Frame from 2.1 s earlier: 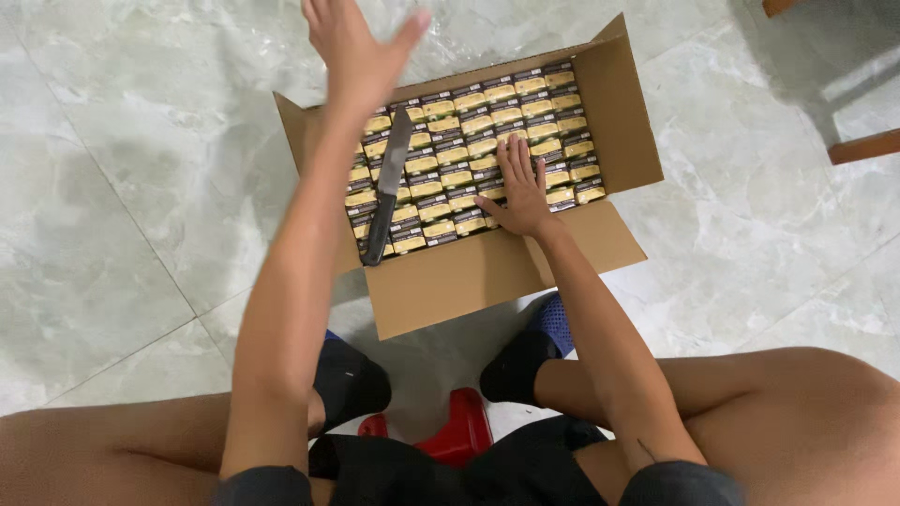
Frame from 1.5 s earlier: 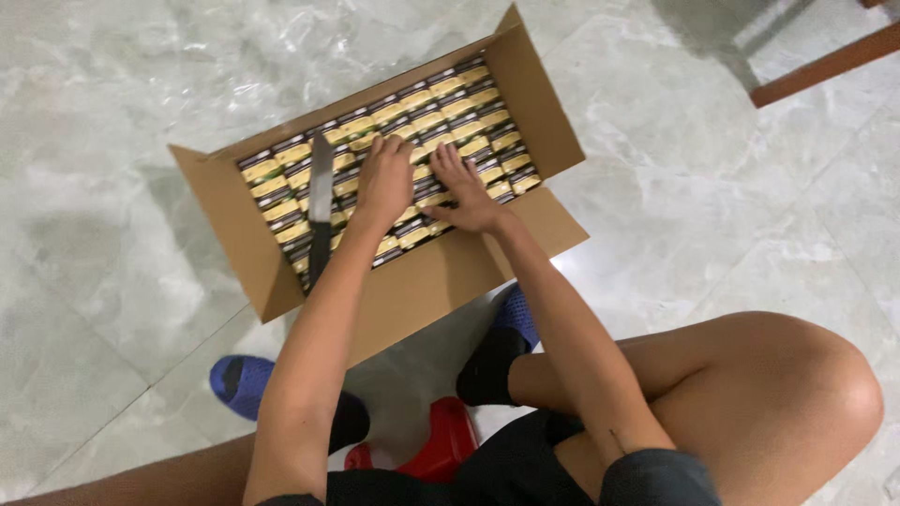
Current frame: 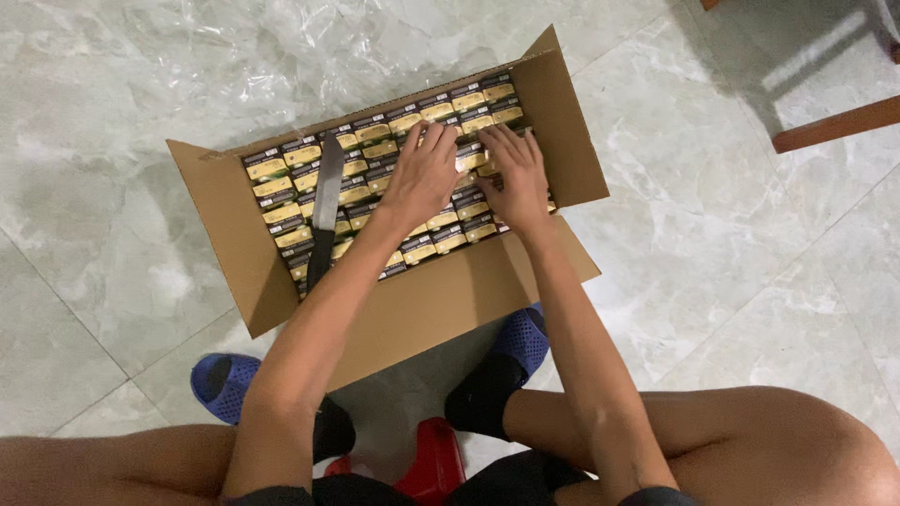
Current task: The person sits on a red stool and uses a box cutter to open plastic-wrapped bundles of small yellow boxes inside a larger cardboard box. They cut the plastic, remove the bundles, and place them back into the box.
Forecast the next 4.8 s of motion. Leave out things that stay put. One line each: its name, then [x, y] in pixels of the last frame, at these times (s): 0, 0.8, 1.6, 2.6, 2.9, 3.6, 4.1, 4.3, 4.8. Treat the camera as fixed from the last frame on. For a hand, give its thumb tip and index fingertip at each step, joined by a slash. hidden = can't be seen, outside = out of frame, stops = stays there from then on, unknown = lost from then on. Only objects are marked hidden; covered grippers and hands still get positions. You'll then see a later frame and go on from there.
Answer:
black-handled knife: [326, 211] [326, 211] [326, 200] [384, 225] [390, 226] [397, 222] [399, 228] [398, 220] [392, 217]
plastic-wrapped bundle of yellow cartons: [475, 149] [464, 159] [441, 175] [433, 178] stops
left hand: [461, 178]/[449, 155] [444, 163]/[422, 141] [339, 246]/[316, 236] [376, 284]/[366, 225] [374, 288]/[369, 226] [385, 274]/[376, 217] [387, 289]/[381, 229] [387, 275]/[379, 221] [376, 262]/[368, 224]
right hand: [479, 179]/[489, 129] [479, 166]/[494, 126] [427, 219]/[453, 147] [394, 210]/[433, 138] [393, 213]/[430, 141] [398, 212]/[431, 139] [402, 212]/[430, 141] [397, 214]/[430, 142] [396, 217]/[430, 141]

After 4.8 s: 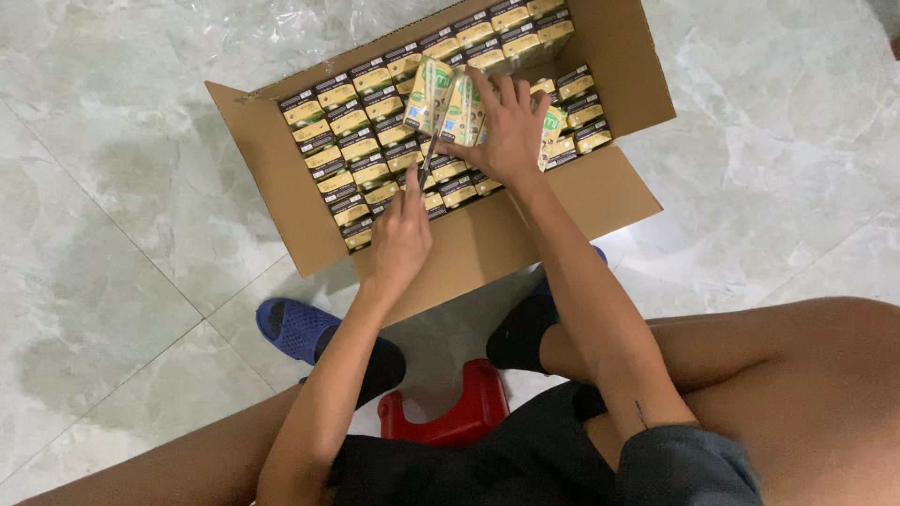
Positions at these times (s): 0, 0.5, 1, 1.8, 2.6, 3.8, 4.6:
black-handled knife: [430, 150] [420, 136] [408, 124] [319, 92] stops
plastic-wrapped bundle of yellow cartons: [475, 114] [475, 108] [471, 119] [455, 178] [464, 188] [454, 171] [467, 157]
left hand: [419, 204]/[408, 165] [414, 185]/[408, 155] [407, 174]/[399, 148] [398, 136]/[400, 142] [441, 123]/[435, 129] [409, 89]/[409, 124] [431, 97]/[429, 101]
right hand: [437, 156]/[471, 68] [438, 153]/[470, 65] [437, 164]/[471, 72] [433, 224]/[439, 144] [446, 117]/[464, 142] [446, 85]/[463, 128] [485, 49]/[464, 113]

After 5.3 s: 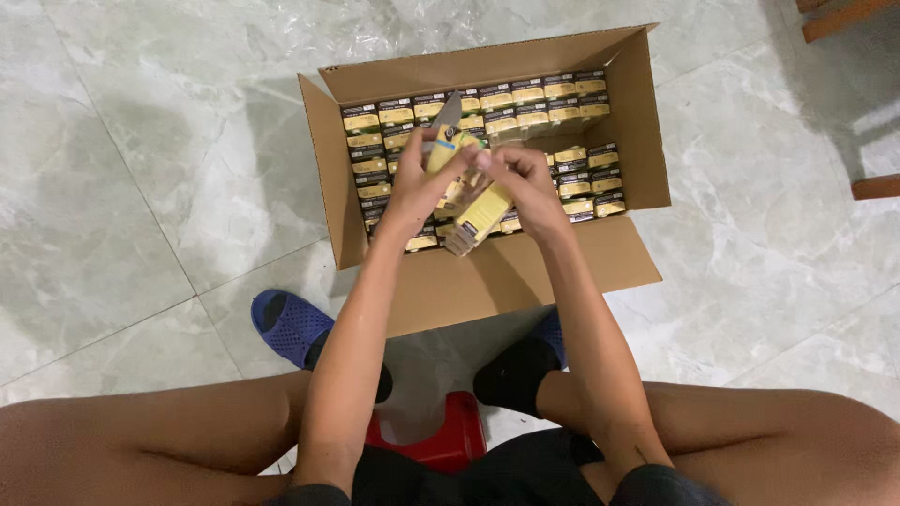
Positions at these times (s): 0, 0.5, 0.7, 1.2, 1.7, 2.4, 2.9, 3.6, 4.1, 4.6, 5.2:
plastic-wrapped bundle of yellow cartons: [482, 214] [479, 221] [476, 221] [471, 214] [475, 174] [492, 157] [414, 201] [416, 208] [416, 208] [416, 208] [440, 207]
small yellow drink carton: [450, 156] [447, 157] [439, 148] [415, 143] [399, 145] [347, 164] [356, 135] [482, 131] [522, 127] [509, 139] [509, 144]
left hand: [466, 147]/[450, 138] [437, 122]/[438, 144] [419, 115]/[434, 141] [364, 95]/[420, 120] [398, 141]/[411, 132] [343, 146]/[370, 139] [372, 130]/[346, 84] [491, 131]/[471, 109] [531, 132]/[513, 108] [506, 159]/[522, 138] [442, 153]/[438, 146]
right hand: [481, 160]/[481, 177] [463, 184]/[474, 197] [470, 185]/[482, 197] [465, 177]/[476, 194] [514, 137]/[518, 159] [563, 115]/[554, 138] [412, 185]/[416, 195] [493, 179]/[515, 156] [524, 190]/[543, 158] [525, 190]/[549, 151] [508, 199]/[541, 147]

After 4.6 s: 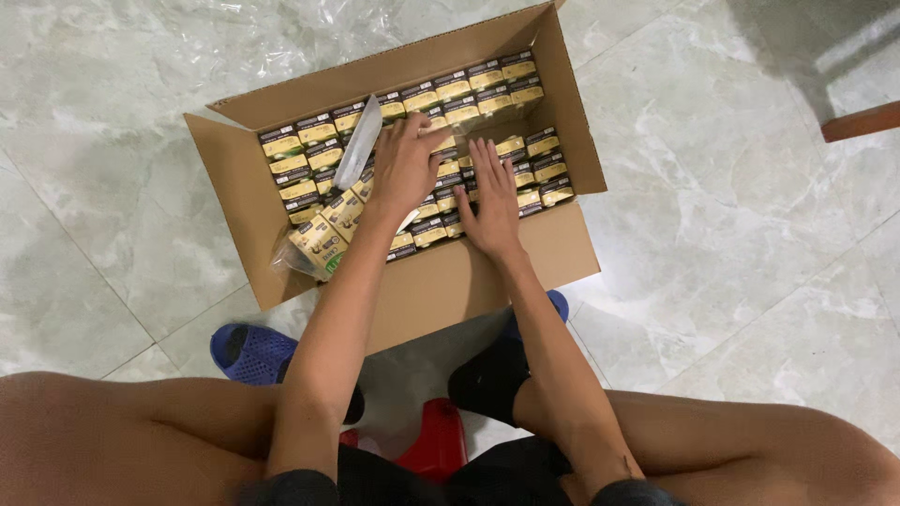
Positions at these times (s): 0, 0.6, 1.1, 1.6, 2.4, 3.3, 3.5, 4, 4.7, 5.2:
black-handled knife: [357, 149] [357, 149] [357, 149] [357, 149] [323, 167] [372, 229] [378, 216] [380, 219] [281, 187] [390, 198]
plastic-wrapped bundle of yellow cartons: [340, 226] [366, 221] [346, 237] [381, 214] [406, 167] [404, 183] [405, 182] [402, 181] [414, 181] [419, 177]
left hand: [435, 158]/[447, 134] [362, 163]/[358, 157] [327, 205]/[319, 202] [330, 182]/[318, 181] [321, 211]/[311, 203] [362, 281]/[353, 235] [370, 250]/[360, 214] [373, 259]/[366, 228] [288, 216]/[279, 209] [388, 240]/[371, 207]
right hand: [459, 188]/[475, 143] [445, 199]/[469, 140] [386, 247]/[326, 204] [394, 248]/[401, 181] [393, 202]/[426, 133] [389, 218]/[411, 135] [387, 218]/[411, 134] [389, 217]/[426, 122] [405, 214]/[440, 154] [406, 210]/[443, 149]

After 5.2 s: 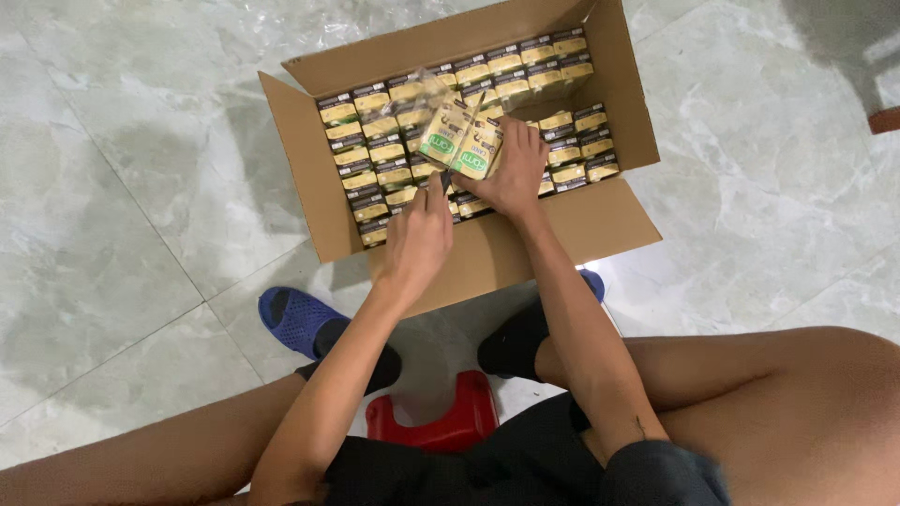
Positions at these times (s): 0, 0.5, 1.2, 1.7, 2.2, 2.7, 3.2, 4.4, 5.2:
black-handled knife: [454, 157] [462, 154] [467, 160] [459, 162] [390, 130] [396, 75] stops
left hand: [445, 203]/[431, 171] [445, 207]/[432, 169] [455, 216]/[441, 171] [450, 210]/[440, 184] [386, 159]/[378, 158] [422, 168]/[415, 145] [461, 138]/[463, 118] [469, 68]/[445, 89] [451, 105]/[452, 105]

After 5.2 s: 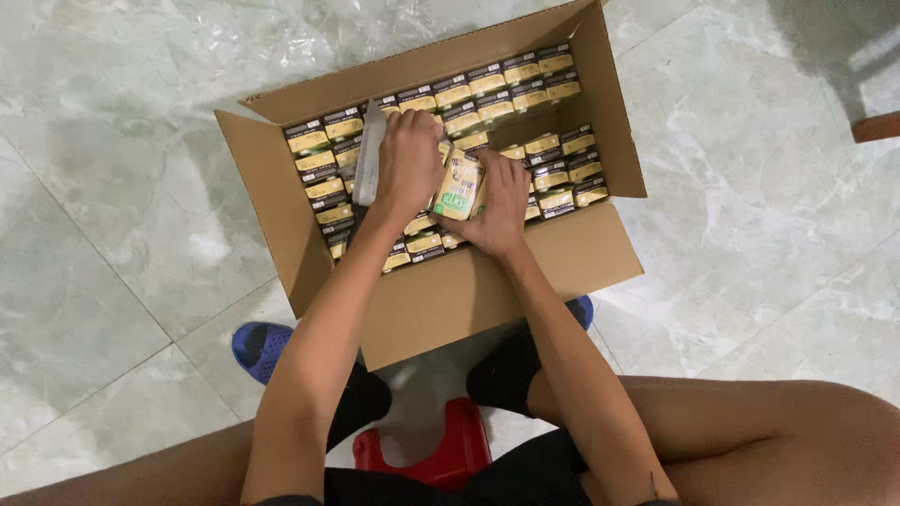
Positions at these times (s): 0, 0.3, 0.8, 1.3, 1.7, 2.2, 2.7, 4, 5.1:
plastic-wrapped bundle of yellow cartons: [457, 184] [457, 184] [457, 184] [455, 174] [460, 177] [459, 176] [460, 171] [483, 176] [464, 189]
small yellow drink carton: hidden hidden hidden hidden hidden hidden hidden [448, 145] [420, 99]
left hand: [430, 135]/[431, 135] [415, 114]/[417, 123] [427, 134]/[427, 134] [358, 144]/[368, 149] [450, 149]/[416, 145] [418, 150]/[410, 131] [385, 154]/[386, 156] [430, 118]/[445, 133] [406, 75]/[407, 96]
right hand: [433, 214]/[474, 153] [435, 216]/[478, 156] [433, 215]/[477, 156] [437, 208]/[483, 152] [439, 208]/[483, 152] [438, 208]/[482, 153] [439, 203]/[490, 151] [447, 197]/[508, 151] [433, 217]/[483, 160]

